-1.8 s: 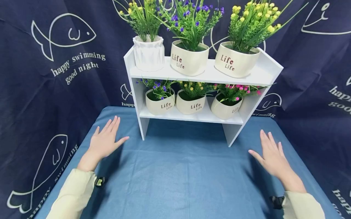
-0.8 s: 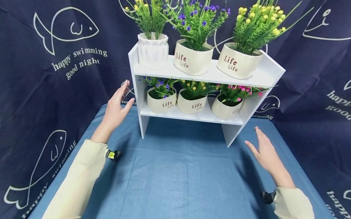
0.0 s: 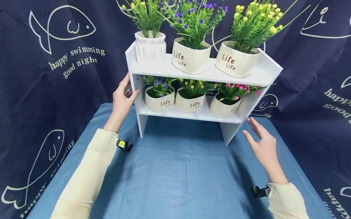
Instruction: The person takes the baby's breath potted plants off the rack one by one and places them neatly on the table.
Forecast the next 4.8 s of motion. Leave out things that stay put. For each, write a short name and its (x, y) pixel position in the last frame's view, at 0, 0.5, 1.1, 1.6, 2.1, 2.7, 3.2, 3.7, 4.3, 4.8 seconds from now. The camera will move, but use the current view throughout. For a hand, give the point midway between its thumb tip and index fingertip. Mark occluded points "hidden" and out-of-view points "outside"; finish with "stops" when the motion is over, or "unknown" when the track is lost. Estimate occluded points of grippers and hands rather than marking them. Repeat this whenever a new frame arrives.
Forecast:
right hand: (251, 124) (235, 107) (204, 85) (190, 72) (179, 61) (164, 46) (159, 38) stops

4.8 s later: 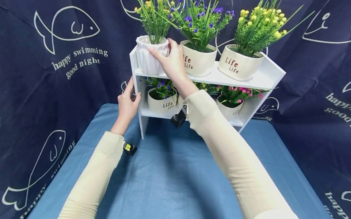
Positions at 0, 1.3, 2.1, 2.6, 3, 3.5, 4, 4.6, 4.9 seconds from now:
white ribbed pot with yellow flowers: (152, 46) (152, 48) (156, 53) (158, 58) (162, 63) (164, 75) (162, 87) (161, 97) (160, 102)
right hand: (163, 41) (159, 42) (163, 48) (166, 54) (170, 61) (173, 73) (171, 87) (169, 98) (169, 103)

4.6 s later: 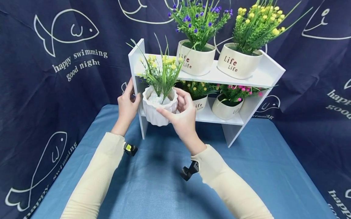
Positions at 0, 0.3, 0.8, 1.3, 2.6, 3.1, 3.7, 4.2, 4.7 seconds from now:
white ribbed pot with yellow flowers: (160, 97) (159, 102) (159, 111) (157, 118) (155, 130) (155, 134) (153, 137) (151, 140) (150, 141)
right hand: (169, 97) (168, 103) (167, 112) (165, 120) (162, 131) (162, 135) (159, 138) (156, 140) (155, 142)

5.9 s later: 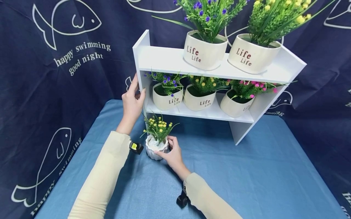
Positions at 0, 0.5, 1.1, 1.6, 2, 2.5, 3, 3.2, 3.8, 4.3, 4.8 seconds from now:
right hand: (163, 144) (166, 141) (171, 137) (172, 137) (174, 134) unknown

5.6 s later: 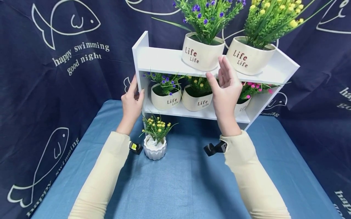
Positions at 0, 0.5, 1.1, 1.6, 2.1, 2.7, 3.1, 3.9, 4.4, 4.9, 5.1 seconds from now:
cream "Life" pot with purple flowers: (205, 38) (205, 38) (205, 38) (204, 38) (204, 39) (203, 44) (201, 50) (198, 75) (198, 87) (196, 99) (195, 104)
right hand: (221, 63) (222, 53) (218, 45) (212, 44) (211, 46) (208, 58) (207, 59) (207, 85) (208, 97) (206, 108) (204, 113)

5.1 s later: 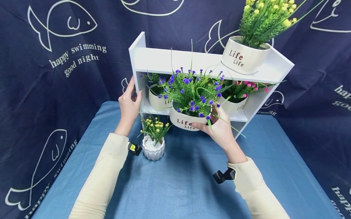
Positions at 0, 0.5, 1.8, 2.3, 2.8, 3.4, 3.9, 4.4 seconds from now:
cream "Life" pot with purple flowers: (192, 104) (191, 113) (199, 127) (204, 130) (196, 134) (190, 139) (186, 142) (185, 143)
right hand: (202, 112) (201, 119) (205, 133) (209, 137) (203, 139) (198, 144) (195, 145) (195, 146)

